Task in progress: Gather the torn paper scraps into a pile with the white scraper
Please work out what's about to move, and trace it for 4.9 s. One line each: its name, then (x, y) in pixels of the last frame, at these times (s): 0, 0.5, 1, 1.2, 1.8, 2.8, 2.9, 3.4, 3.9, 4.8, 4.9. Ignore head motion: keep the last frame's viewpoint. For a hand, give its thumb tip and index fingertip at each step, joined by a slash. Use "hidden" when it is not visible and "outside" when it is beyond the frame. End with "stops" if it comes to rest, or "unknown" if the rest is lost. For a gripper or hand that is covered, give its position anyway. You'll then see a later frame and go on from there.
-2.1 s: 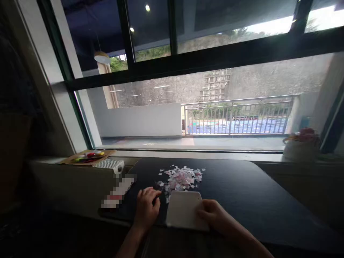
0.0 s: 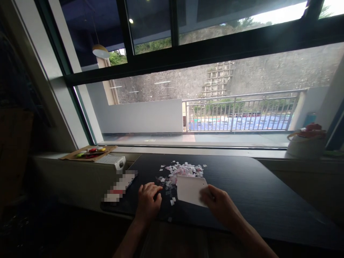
white plastic scraper: (191, 191) (186, 190) (188, 198) (187, 205) (190, 203) (189, 205) (192, 206) (198, 197) (198, 197) (201, 191) (197, 190)
small white paper scrap: (173, 201) (171, 211) (171, 211) (170, 217) (170, 219) (170, 219) (170, 219) (170, 219) (166, 227) hidden hidden
left hand: (157, 194)/(163, 190) (157, 194)/(163, 190) (157, 194)/(163, 190) (157, 194)/(163, 190) (157, 194)/(163, 190) (157, 193)/(163, 189) (156, 195)/(162, 191) (165, 219)/(171, 218) (162, 225)/(165, 232) (156, 187)/(157, 183) (156, 188)/(158, 184)
right hand: (200, 195)/(200, 198) (196, 194)/(196, 198) (197, 199)/(196, 202) (196, 205)/(194, 208) (199, 206)/(199, 209) (199, 207)/(198, 210) (203, 206)/(201, 209) (209, 202)/(207, 204) (209, 202)/(206, 205) (208, 197)/(206, 200) (207, 197)/(206, 200)

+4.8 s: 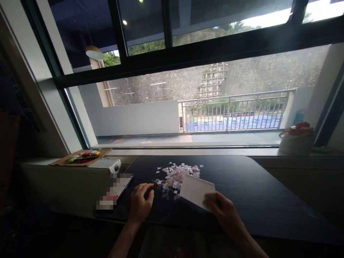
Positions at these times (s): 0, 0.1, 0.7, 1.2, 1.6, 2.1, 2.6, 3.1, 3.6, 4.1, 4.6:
white plastic scraper: (197, 192) (194, 191) (210, 197) (201, 202) (219, 187) (225, 204) (233, 208) (233, 204) (229, 208) (223, 199) (224, 197)
right hand: (205, 198)/(203, 201) (204, 197)/(202, 201) (219, 198)/(219, 202) (211, 199)/(207, 201) (230, 193)/(230, 191) (242, 212)/(233, 205) (250, 218)/(243, 211) (249, 213)/(242, 206) (247, 217)/(238, 210) (237, 207)/(232, 200) (234, 196)/(240, 199)

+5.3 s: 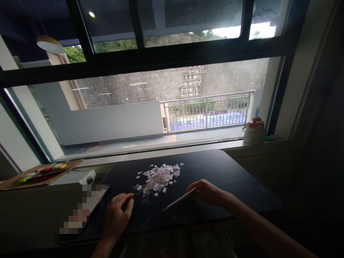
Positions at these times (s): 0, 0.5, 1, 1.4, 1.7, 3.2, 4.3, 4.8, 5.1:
white plastic scraper: (180, 199) (180, 193) (199, 202) (197, 202) (215, 191) (209, 201) (200, 200) (197, 199) (203, 198)
right hand: (192, 194)/(186, 196) (197, 195)/(197, 199) (211, 204)/(214, 209) (210, 204)/(207, 206) (228, 196)/(227, 197) (220, 205)/(218, 203) (209, 202)/(209, 201) (207, 201)/(205, 199) (214, 201)/(211, 199)

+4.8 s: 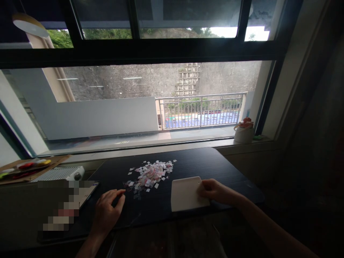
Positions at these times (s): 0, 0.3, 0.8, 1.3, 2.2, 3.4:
white plastic scraper: (188, 193) (194, 193) (193, 195) (189, 196) (169, 178) (168, 188)
left hand: (124, 195)/(125, 192) (124, 195)/(125, 192) (124, 196)/(125, 192) (124, 195)/(124, 193) (128, 199)/(133, 194) (127, 208)/(131, 201)
right hand: (198, 196)/(196, 194) (204, 195)/(202, 193) (203, 196)/(198, 194) (199, 196)/(197, 195) (177, 181)/(176, 185) (180, 186)/(181, 190)

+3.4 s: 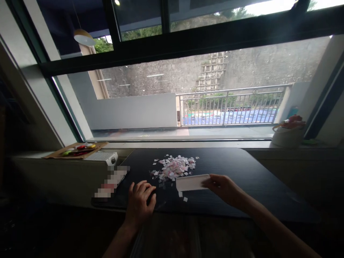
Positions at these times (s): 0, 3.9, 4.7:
white plastic scraper: (193, 183) (196, 175) (189, 180)
right hand: (206, 183)/(207, 188) (205, 182)/(202, 182) (199, 186)/(199, 188)

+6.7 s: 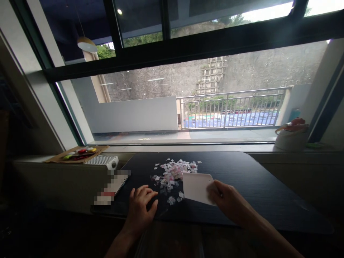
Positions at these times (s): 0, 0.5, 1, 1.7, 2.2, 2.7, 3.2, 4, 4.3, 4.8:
white plastic scraper: (198, 188) (189, 190) (195, 193) (197, 199) (191, 198) (190, 203) (200, 197) (192, 204) (195, 205) (192, 195)
left hand: (154, 199)/(157, 194) (154, 195)/(158, 192) (154, 195)/(157, 192) (154, 194)/(157, 191) (153, 194)/(157, 191) (154, 194)/(157, 191) (153, 194)/(157, 191) (153, 194)/(157, 192) (153, 193)/(157, 191) (149, 190)/(153, 185)
right hand: (209, 191)/(210, 197) (202, 194)/(202, 198) (206, 196)/(206, 199) (208, 202)/(207, 206) (201, 201)/(201, 205) (199, 202)/(200, 208) (208, 200)/(209, 204) (201, 205)/(201, 206) (205, 205)/(203, 207) (201, 197)/(200, 200)

